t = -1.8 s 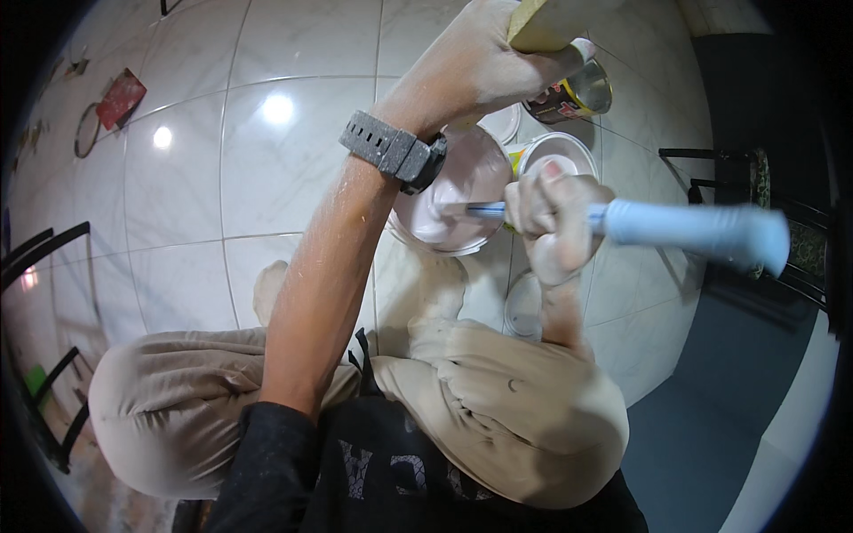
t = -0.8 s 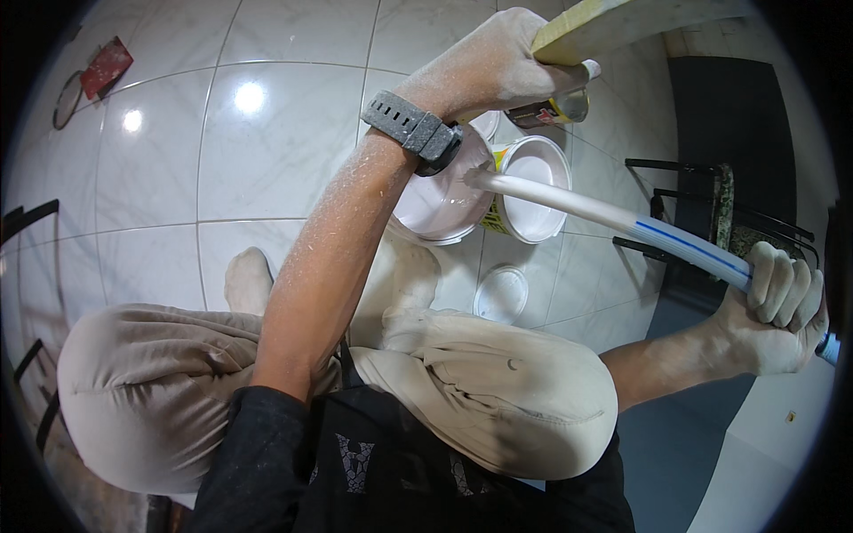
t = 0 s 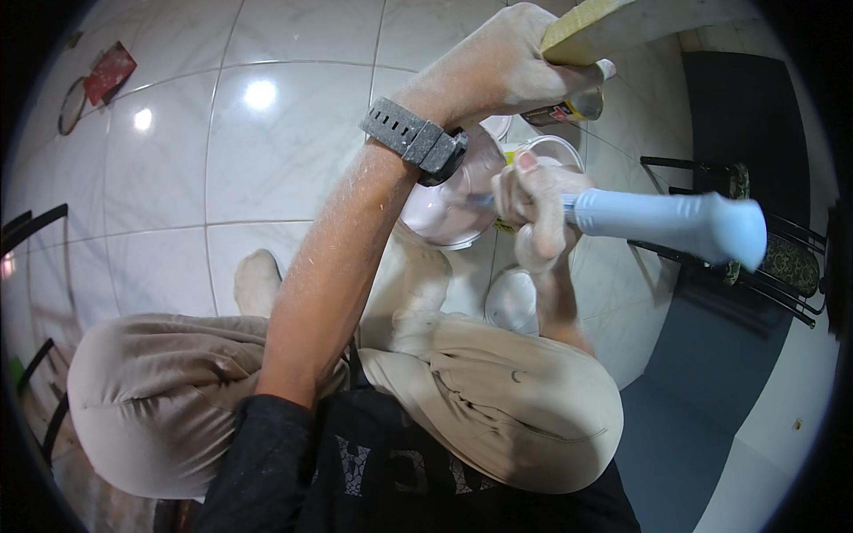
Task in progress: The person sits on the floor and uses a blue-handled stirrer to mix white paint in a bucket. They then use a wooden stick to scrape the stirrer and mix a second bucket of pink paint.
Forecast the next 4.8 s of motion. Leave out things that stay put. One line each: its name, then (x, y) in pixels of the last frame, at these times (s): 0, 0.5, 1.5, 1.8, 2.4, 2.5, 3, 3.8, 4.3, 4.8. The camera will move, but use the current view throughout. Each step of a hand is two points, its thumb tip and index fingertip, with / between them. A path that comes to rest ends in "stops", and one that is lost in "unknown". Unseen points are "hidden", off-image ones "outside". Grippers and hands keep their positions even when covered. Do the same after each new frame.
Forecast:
blue-handled stirring rod: (576, 211) (599, 227) (571, 230) (610, 217) (588, 211) (594, 199) (602, 182) (584, 186) (588, 194) (676, 251)
long flat wooden stick: (578, 39) (576, 40) (563, 42) (562, 40) (552, 43) (552, 42) (543, 42) (541, 42) (548, 44) (562, 37)
left hand: (609, 77)/(599, 84) (603, 73)/(592, 80) (600, 72)/(586, 81) (600, 70)/(584, 80) (596, 68)/(578, 78) (595, 66)/(577, 77) (603, 66)/(575, 76) (596, 64)/(572, 78) (600, 65)/(576, 78) (607, 73)/(567, 87)
right hand: (543, 154)/(548, 215) (583, 168)/(575, 218) (534, 177)/(547, 231) (584, 163)/(573, 214) (588, 157)/(574, 209) (593, 157)/(578, 205) (598, 147)/(585, 198) (553, 132)/(552, 194) (561, 136)/(558, 195) (783, 262)/(749, 311)

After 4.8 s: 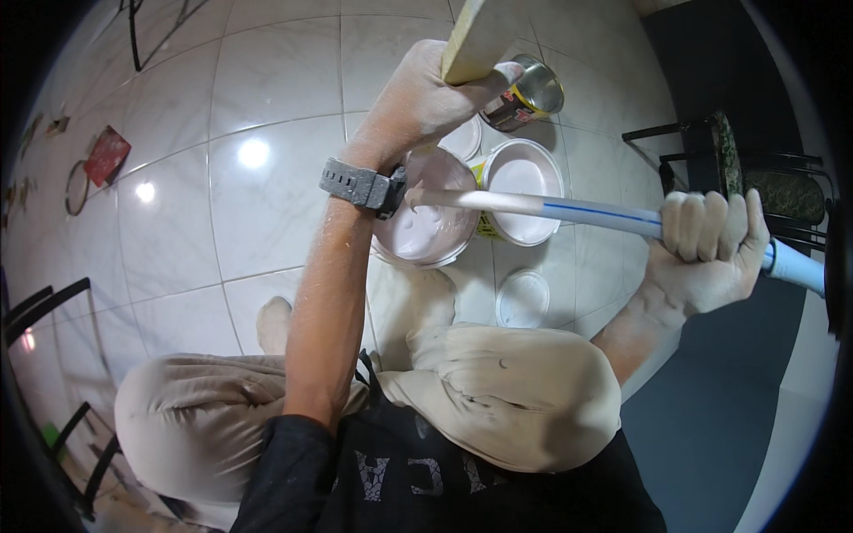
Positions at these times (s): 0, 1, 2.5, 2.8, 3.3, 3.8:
blue-handled stirring rod: (633, 221) (589, 201) (593, 193) (600, 191) (574, 228) (571, 231)
right hand: (752, 199)/(725, 260) (682, 152)/(666, 216) (684, 152)/(675, 198) (685, 151)/(674, 200) (673, 199)/(651, 260) (652, 227)/(635, 254)

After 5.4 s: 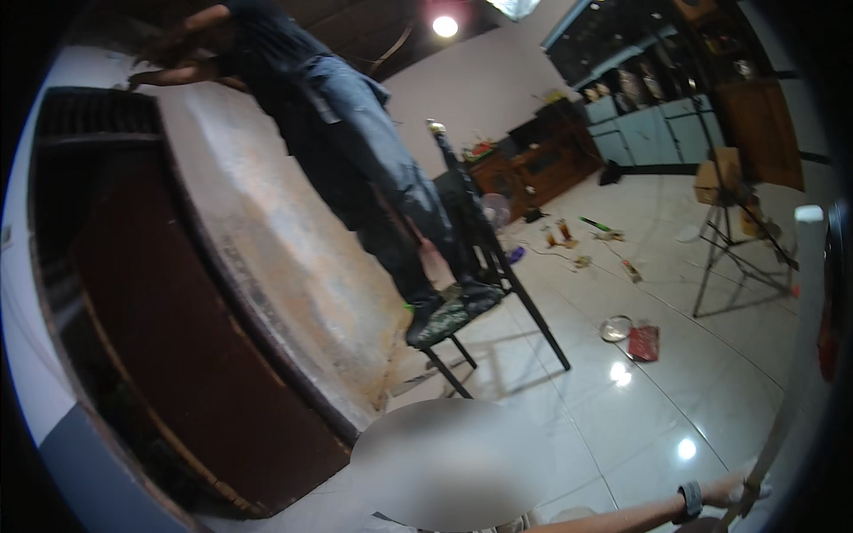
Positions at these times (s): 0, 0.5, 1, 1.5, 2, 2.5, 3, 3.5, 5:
long flat wooden stick: (754, 480) (760, 482) (765, 484) (777, 474) hidden hidden hidden hidden hidden

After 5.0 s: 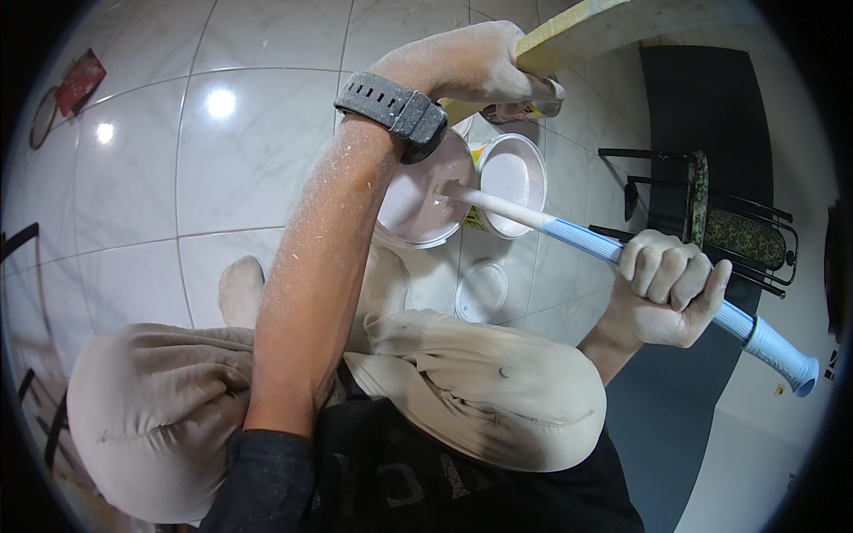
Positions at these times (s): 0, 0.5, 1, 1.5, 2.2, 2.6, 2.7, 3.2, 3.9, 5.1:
blue-handled stirring rod: (616, 252) (614, 240) (606, 234) (607, 236) (640, 250) (623, 247) (623, 234) (619, 219) (619, 197) (612, 196)
long flat wooden stick: (553, 51) (551, 52) (539, 54) (524, 51) (510, 52) (451, 27) (426, 20) (296, 61) (252, 87) (220, 95)
left hand: (554, 98)/(522, 100) (557, 99)/(522, 97) (561, 102)/(525, 96) (561, 101)/(519, 99) (560, 104)/(515, 105) (542, 93)/(502, 102) (531, 96)/(501, 104) (448, 83)/(432, 74) (381, 89)/(375, 74) (334, 116)/(303, 89)
right hand: (725, 262)/(680, 307) (710, 245)/(677, 280) (684, 226)/(660, 261) (681, 232)/(656, 263) (729, 273)/(706, 300) (664, 229)/(645, 254) (642, 211)/(624, 235) (620, 183)/(606, 218) (617, 167)/(608, 202) (625, 173)/(607, 191)

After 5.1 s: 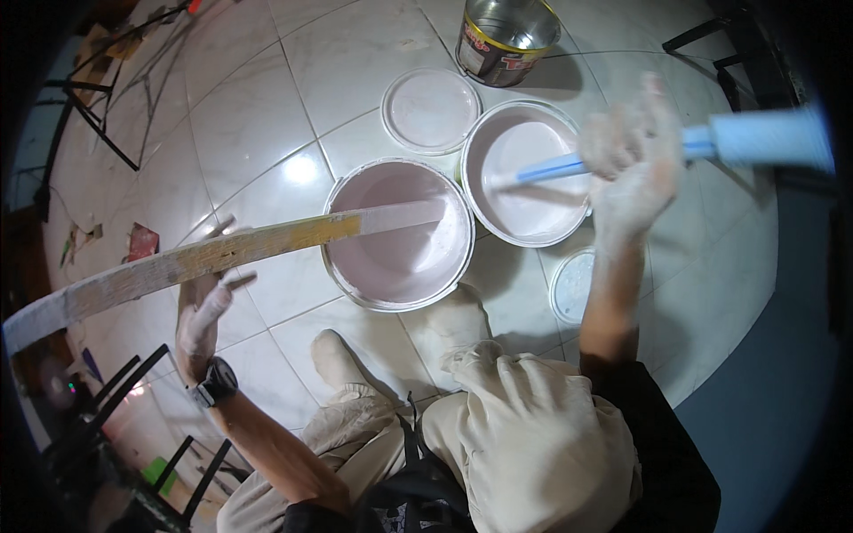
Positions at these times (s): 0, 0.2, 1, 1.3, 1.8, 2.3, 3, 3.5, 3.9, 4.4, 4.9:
blue-handled stirring rod: (653, 149) (675, 167) (630, 184) (644, 204) (665, 196) (688, 196) (682, 191) (685, 186) (686, 207) (687, 202) (690, 193)
left hand: (223, 291)/(237, 236) (267, 358)/(274, 318) unknown
right hand: (657, 93)/(641, 143) (663, 101)/(654, 157) (657, 114)/(653, 183) (662, 138)/(642, 189) (660, 132)/(647, 187) (667, 125)/(648, 186) (684, 131)/(672, 194) (669, 130)/(658, 186) (687, 140)/(678, 207) (680, 134)/(665, 182) (685, 129)/(678, 186)

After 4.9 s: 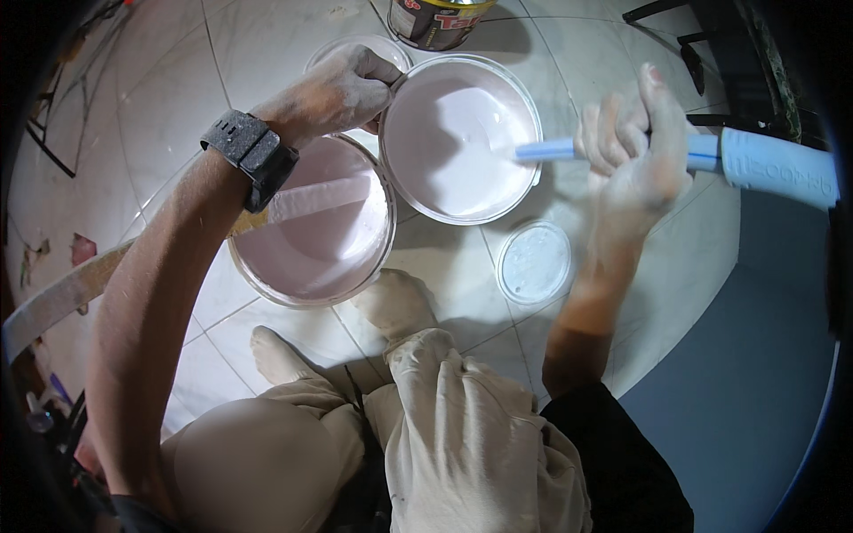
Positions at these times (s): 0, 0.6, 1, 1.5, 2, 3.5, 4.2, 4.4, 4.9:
blue-handled stirring rod: (660, 151) (636, 133) (660, 121) (635, 92) (641, 257) (630, 251) (625, 259) (626, 267) (618, 259)
left hand: (397, 99)/(405, 95) (390, 98)/(402, 87) (398, 97)/(407, 86) (453, 100)/(454, 22) (640, 253)/(632, 236) (665, 235)/(614, 235) (626, 241)/(620, 242) (657, 257)/(640, 254) (668, 263)/(647, 246)
right hand: (651, 73)/(643, 143) (619, 49)/(622, 125) (652, 41)/(641, 117) outside/(692, 83) (812, 333)/(744, 353) (789, 313)/(727, 374) (771, 292)/(713, 357) (779, 333)/(716, 381) (771, 377)/(702, 408)

